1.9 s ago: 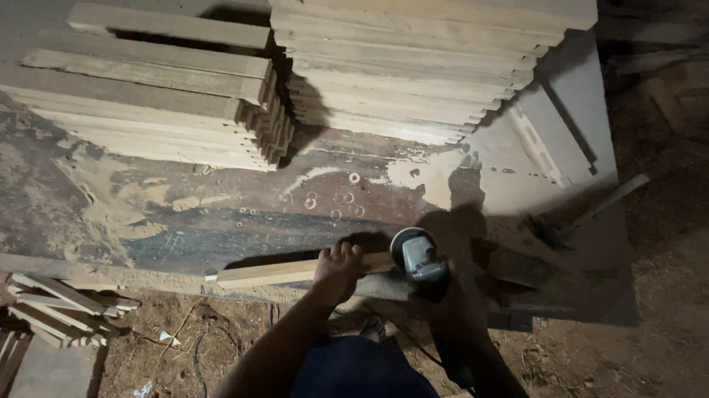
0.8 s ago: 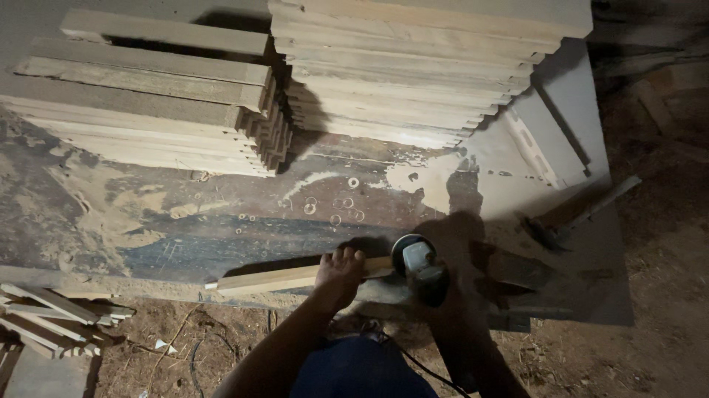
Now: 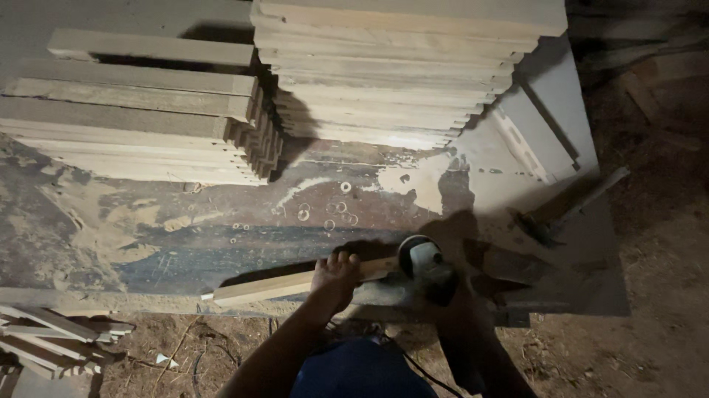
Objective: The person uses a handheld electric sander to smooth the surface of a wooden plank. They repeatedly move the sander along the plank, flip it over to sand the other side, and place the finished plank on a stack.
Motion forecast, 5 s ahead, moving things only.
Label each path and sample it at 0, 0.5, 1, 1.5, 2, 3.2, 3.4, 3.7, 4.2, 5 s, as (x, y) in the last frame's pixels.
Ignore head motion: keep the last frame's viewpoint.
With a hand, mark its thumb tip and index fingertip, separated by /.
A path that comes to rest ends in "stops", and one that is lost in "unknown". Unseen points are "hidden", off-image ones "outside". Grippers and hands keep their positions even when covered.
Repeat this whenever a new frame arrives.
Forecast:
handheld electric disc sander: (428, 266) (428, 265) (425, 272) (421, 275) (421, 276) (426, 275) (422, 276) (424, 278) (453, 282) (426, 276)
left hand: (360, 283)/(354, 257) (350, 284)/(353, 256) (366, 307)/(362, 264) (350, 301)/(360, 264) (355, 297)/(361, 263) (354, 298)/(362, 265) (360, 297)/(363, 264) (351, 295)/(360, 264) (356, 285)/(366, 255) (366, 284)/(361, 258)
right hand: (416, 300)/(440, 266) (423, 297)/(444, 273) (421, 304)/(443, 270) (413, 309)/(434, 268) (417, 311)/(439, 271) (428, 308)/(443, 275) (419, 311)/(431, 277) (423, 311)/(432, 277) (449, 310)/(474, 268) (424, 312)/(438, 276)

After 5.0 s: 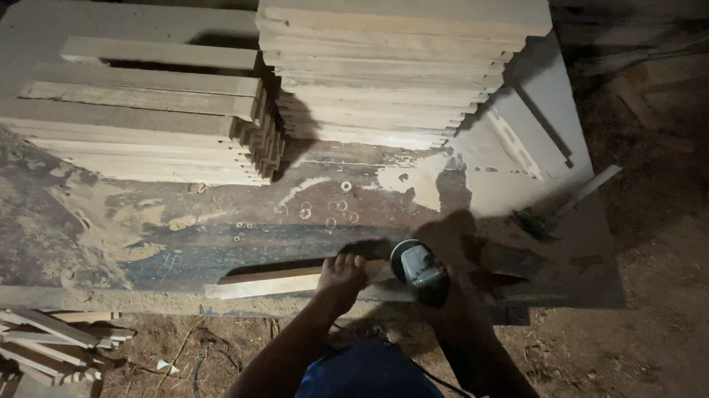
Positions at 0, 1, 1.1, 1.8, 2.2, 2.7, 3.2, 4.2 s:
handheld electric disc sander: (421, 271) (417, 270) (418, 270) (423, 266) (419, 271) (444, 281) (418, 271) (413, 271)
pale wooden plank with tenon ends: (299, 280) (297, 280) (297, 280) (300, 279) (303, 281) (293, 293) stops
right hand: (419, 306)/(433, 271) (406, 299)/(425, 260) (409, 301)/(429, 262) (412, 305)/(427, 274) (413, 299)/(429, 268) (433, 304)/(454, 270) (416, 300)/(433, 270) (410, 303)/(432, 262)

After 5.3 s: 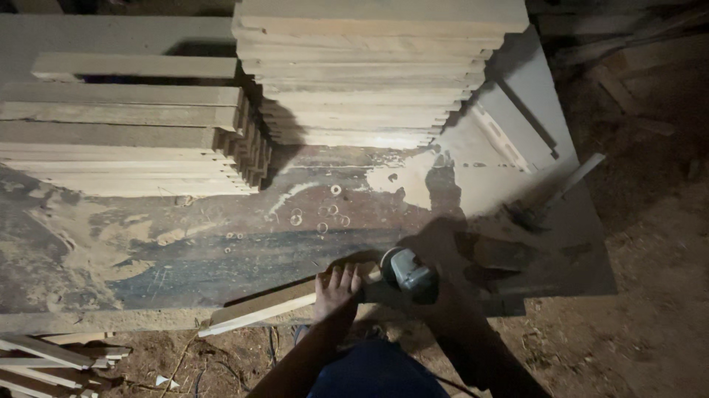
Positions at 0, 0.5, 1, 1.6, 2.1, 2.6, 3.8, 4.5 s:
handheld electric disc sander: (410, 274) (510, 280) hidden hidden hidden (548, 340) (390, 260) (367, 276)
pale wooden plank with tenon ends: (290, 302) (357, 289) (64, 307) (12, 280) stops
pale wooden plank with tenon ends: (102, 134) (102, 134) (102, 134) (102, 134) (98, 152) (294, 273) (330, 275) (321, 276)
left hand: (353, 296)/(356, 266) (365, 293)/(367, 265) (171, 296)/(161, 277) (303, 80)/(279, 26) (233, 174)/(227, 146) (376, 267)/(386, 271) (264, 314)/(282, 312) (248, 317)/(286, 308)
right hand: (408, 301)/(419, 271) (329, 270)/(336, 234) (139, 300)/(135, 249) (389, 202)/(405, 166) (380, 233)/(397, 196) (418, 274)/(441, 241) (388, 288)/(405, 240) (369, 306)/(386, 257)

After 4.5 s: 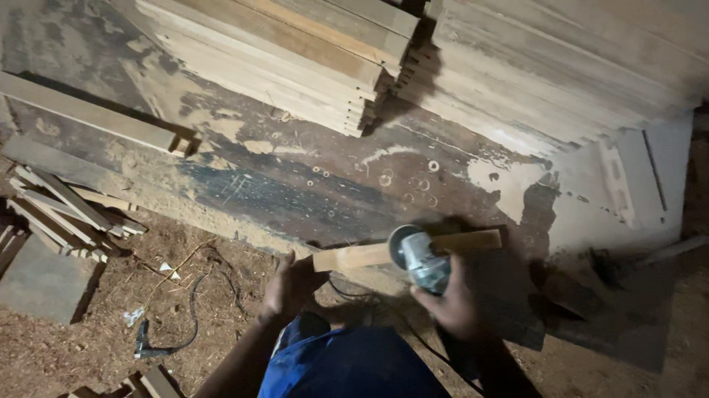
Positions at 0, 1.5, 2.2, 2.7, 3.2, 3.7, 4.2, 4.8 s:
handheld electric disc sander: (422, 261) (381, 263) (358, 261) (388, 269) (472, 264) (367, 259) (382, 264) (415, 269)
pale wooden plank with tenon ends: (405, 250) (412, 249) (415, 251) (414, 255) (409, 251) (419, 255) (414, 255) (412, 256)
left hand: (289, 251)/(324, 256) (323, 257)/(338, 255) (327, 257)/(339, 258) (322, 258)/(337, 255) (318, 258)/(334, 255) (326, 259)/(340, 260) (323, 258)/(338, 257) (319, 260)/(335, 260)
right hand: (415, 291)/(447, 250) (371, 290)/(398, 249) (353, 291)/(378, 245) (383, 300)/(409, 258) (454, 277)/(495, 252) (358, 291)/(384, 250) (371, 295)/(392, 258) (409, 297)/(432, 266)

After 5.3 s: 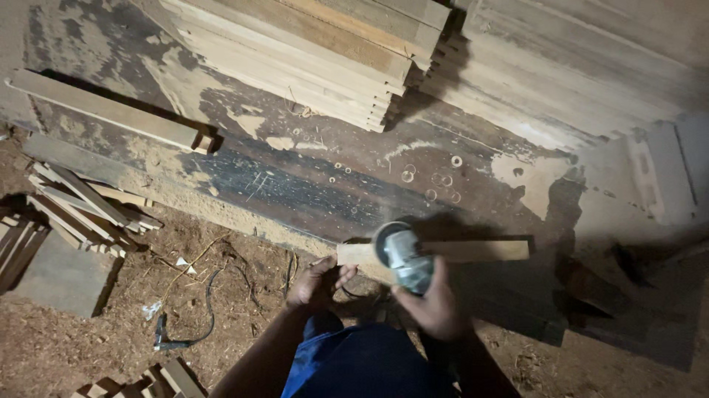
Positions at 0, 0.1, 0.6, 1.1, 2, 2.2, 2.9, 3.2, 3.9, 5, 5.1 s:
handheld electric disc sander: (405, 259) (401, 263) (389, 266) (453, 271) (460, 268) (496, 270) (493, 269) (518, 268) (475, 260) (515, 271) (518, 269)
pale wooden plank with tenon ends: (433, 252) (435, 254) (438, 252) (428, 256) (424, 255) (431, 254) (419, 247) (417, 247) (409, 244) (411, 250) (412, 250)
left hand: (332, 256)/(348, 256) (332, 257)/(347, 257) (333, 259)/(346, 259) (327, 261)/(343, 260) (326, 252)/(337, 254) (340, 248)/(344, 252) (331, 239)/(336, 242) (333, 237)/(336, 247) (326, 238)/(324, 248) (331, 245)/(331, 259) (332, 245)/(327, 258)
right hand: (400, 293)/(423, 266) (395, 297)/(424, 257) (387, 299)/(421, 259) (443, 301)/(464, 281) (452, 297)/(479, 272) (483, 298)/(514, 277) (483, 297)/(512, 272) (504, 293)/(539, 272) (467, 290)/(497, 270) (504, 302)/(525, 283) (507, 301)/(528, 284)

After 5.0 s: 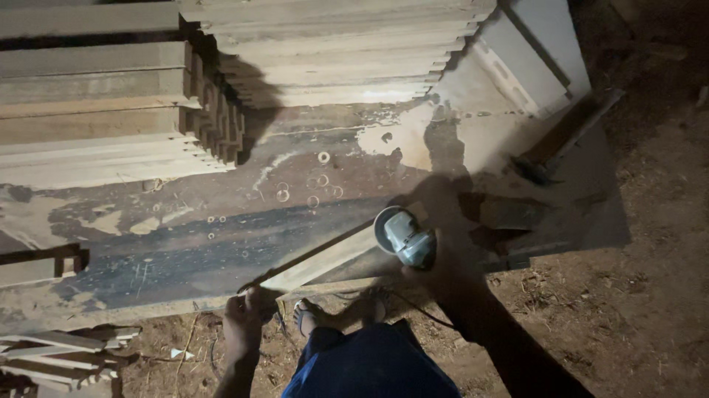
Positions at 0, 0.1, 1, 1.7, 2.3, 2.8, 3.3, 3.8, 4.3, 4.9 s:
handheld electric disc sander: (407, 238) (412, 233) (411, 235) (342, 260) (361, 257) (425, 233) (405, 239) (306, 277) (429, 228) (608, 276)
pale wooden plank with tenon ends: (339, 252) (341, 251) (347, 248) (341, 252) (341, 251) (341, 250) (338, 254) (349, 245) (353, 244) (373, 236)
left hand: (253, 287)/(265, 297) (255, 287)/(261, 299) (257, 284)/(273, 295) (251, 288)/(267, 293) (250, 288)/(262, 300) (252, 285)/(267, 297) (253, 291)/(261, 294) (226, 290)/(260, 283) (266, 285)/(272, 284) (291, 257)/(297, 245)
right hand: (405, 273)/(422, 243) (411, 269)/(429, 242) (416, 273)/(429, 248) (346, 291)/(367, 255) (366, 285)/(380, 261) (422, 258)/(434, 232) (399, 271)/(420, 237) (316, 313)/(337, 263) (428, 254)/(451, 229) (592, 281)/(590, 278)

